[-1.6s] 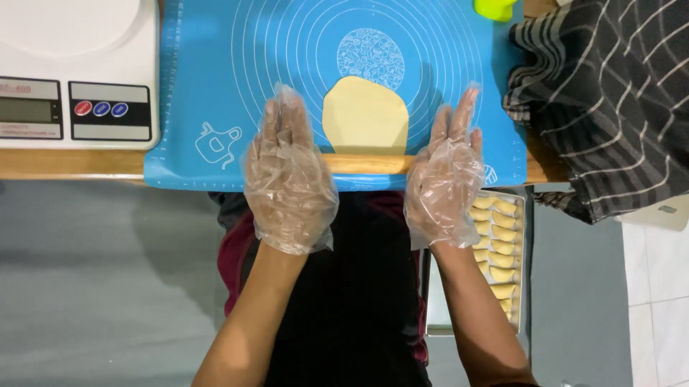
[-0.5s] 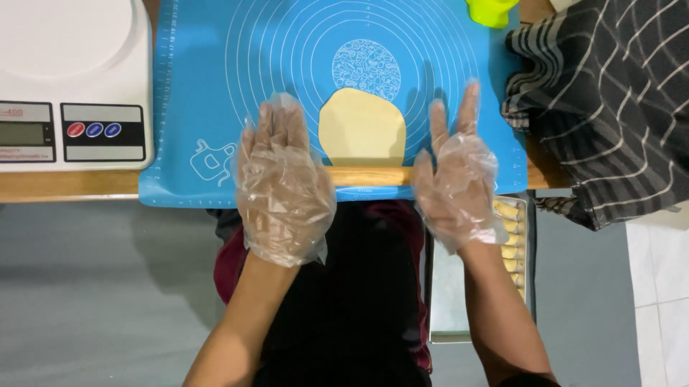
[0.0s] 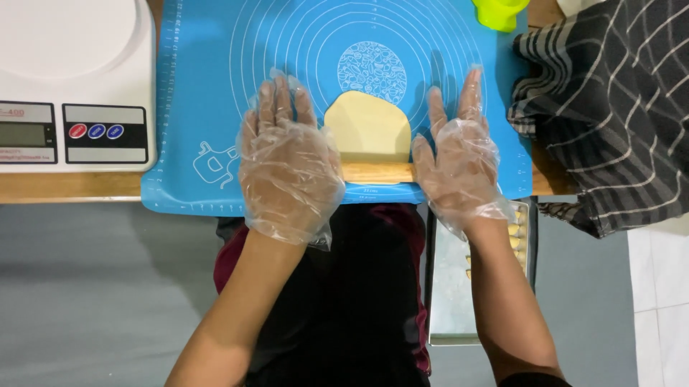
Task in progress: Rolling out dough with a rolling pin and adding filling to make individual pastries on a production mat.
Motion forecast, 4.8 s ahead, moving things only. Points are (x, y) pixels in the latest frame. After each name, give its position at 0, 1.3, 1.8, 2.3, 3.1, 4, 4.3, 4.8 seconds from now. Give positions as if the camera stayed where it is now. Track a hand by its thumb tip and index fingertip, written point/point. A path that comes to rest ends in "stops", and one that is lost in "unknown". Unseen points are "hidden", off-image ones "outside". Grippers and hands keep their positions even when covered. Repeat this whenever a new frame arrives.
wooden rolling pin: (377, 173) (377, 167) (377, 161) (379, 135) (379, 115) (379, 114) (377, 119) (375, 129)
left hand: (326, 135)/(298, 86) (347, 171)/(334, 151) (358, 119)/(323, 52) (349, 44)/outside (332, 5)/(305, 18) (333, 4)/(296, 15) (332, 17)/outside (342, 57)/(303, 10)
right hand: (417, 138)/(437, 89) (430, 143)/(432, 147) (416, 107)/(429, 66) (432, 52)/(435, 27) (441, 20)/outside (441, 22)/outside (440, 34)/(440, 20) (431, 53)/(436, 37)

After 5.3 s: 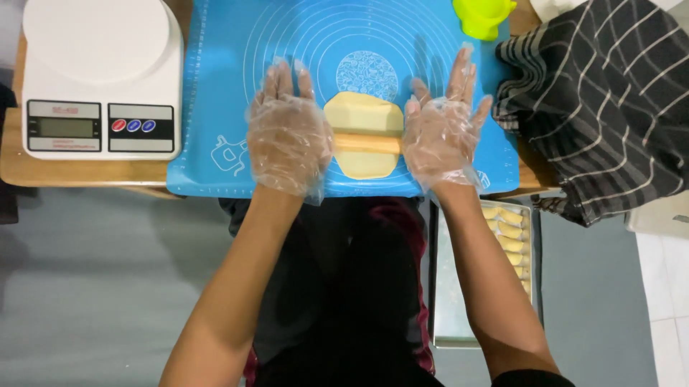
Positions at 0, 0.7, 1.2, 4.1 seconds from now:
wooden rolling pin: (367, 143) (364, 161) (362, 166) (364, 111)
left hand: (325, 111)/(302, 63) (321, 155)/(293, 102) (317, 161)/(292, 116) (335, 67)/(307, 24)
right hand: (408, 103)/(407, 85) (423, 145)/(427, 103) (417, 149)/(432, 110) (387, 31)/outside

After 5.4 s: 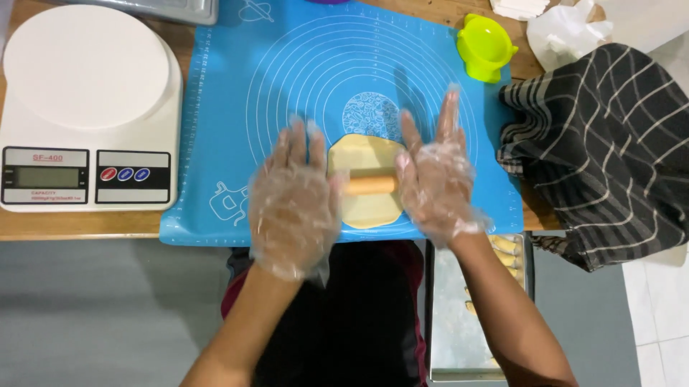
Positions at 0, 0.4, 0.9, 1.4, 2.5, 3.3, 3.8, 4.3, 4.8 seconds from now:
wooden rolling pin: (368, 185) (367, 142) (365, 147) (363, 132) (356, 123) (358, 121) (362, 122) (360, 126) (361, 133)
left hand: (342, 172)/(317, 128) (331, 89)/(295, 47) (330, 102)/(295, 58) (321, 78)/(287, 32) (306, 52)/(272, 17) (306, 46)/(264, 2) (311, 47)/(271, 7) (315, 64)/(281, 17) (321, 77)/(285, 27)
right hand: (411, 134)/(413, 89) (452, 50)/(455, 12) (408, 80)/(450, 44) (404, 50)/(402, 42) (410, 63)/(411, 46) (411, 49)/(417, 22) (425, 42)/(414, 29) (463, 56)/(438, 24) (398, 71)/(391, 64)

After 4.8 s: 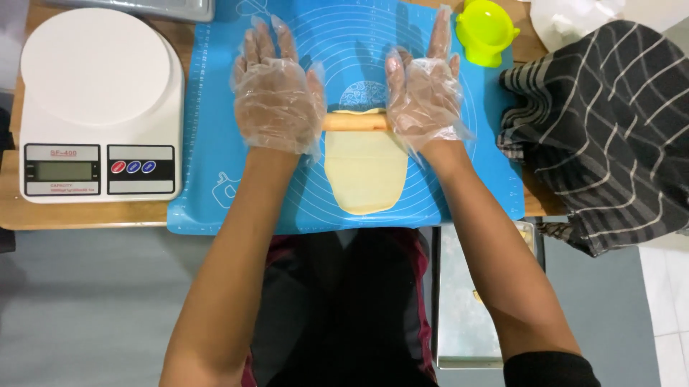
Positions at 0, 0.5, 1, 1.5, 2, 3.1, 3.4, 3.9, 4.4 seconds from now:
wooden rolling pin: (356, 123) (358, 98) (358, 107) (357, 118) (355, 128) (363, 144) (362, 150) (361, 156) (361, 167)
left hand: (314, 68)/(278, 20) (303, 5)/outside (311, 44)/(277, 14) (308, 71)/(276, 33) (306, 89)/(277, 55) (309, 61)/(278, 33) (311, 77)/(276, 39) (314, 91)/(280, 49) (312, 111)/(279, 64)
right hand: (389, 59)/(383, 51) (405, 9)/(403, 10) (400, 29)/(395, 23) (405, 52)/(452, 16) (396, 81)/(396, 58) (442, 79)/(416, 34) (410, 73)/(416, 44) (403, 91)/(415, 57) (403, 105)/(411, 80)

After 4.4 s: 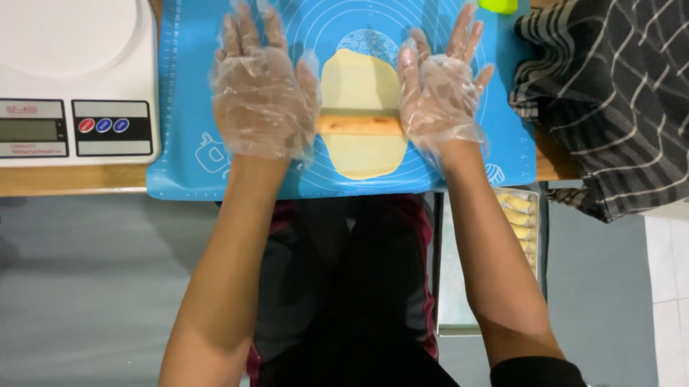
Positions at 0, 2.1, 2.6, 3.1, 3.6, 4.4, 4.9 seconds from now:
wooden rolling pin: (360, 126) (354, 169) (356, 166) (363, 146) (362, 161) (431, 133) (501, 82)
left hand: (305, 61)/(265, 3) (284, 151)/(262, 110) (293, 151)/(262, 103) (301, 118)/(267, 64) (279, 163)/(291, 124) (351, 94)/(281, 67) (365, 53)/(362, 52)
right hand: (407, 50)/(416, 25) (450, 145)/(453, 96) (409, 151)/(425, 104) (412, 108)/(413, 55) (413, 138)/(411, 109) (460, 148)/(454, 134) (514, 123)/(534, 115)

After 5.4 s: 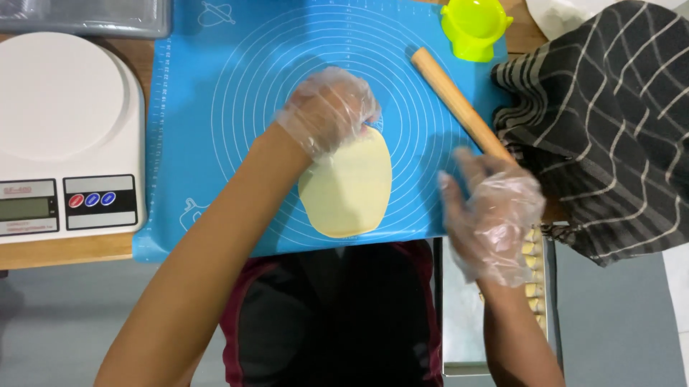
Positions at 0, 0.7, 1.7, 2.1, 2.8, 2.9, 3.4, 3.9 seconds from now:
flat pale yellow dough sheet: (346, 181) (340, 184) (286, 235) (313, 217) (346, 194) (343, 179) (348, 171) (346, 172)
left hand: (369, 128)/(366, 124) (371, 131)/(352, 135) (272, 188)/(307, 162) (361, 211)/(388, 190) (314, 139)/(313, 107) (311, 125)/(310, 97) (326, 132)/(330, 115) (329, 140)/(331, 133)
right hand: (443, 166)/(466, 148) (375, 179)/(383, 165) (335, 218)/(335, 209) (384, 210)/(389, 191) (395, 168)/(395, 166) (386, 154)/(388, 150) (379, 142)/(384, 136) (410, 132)/(418, 124)

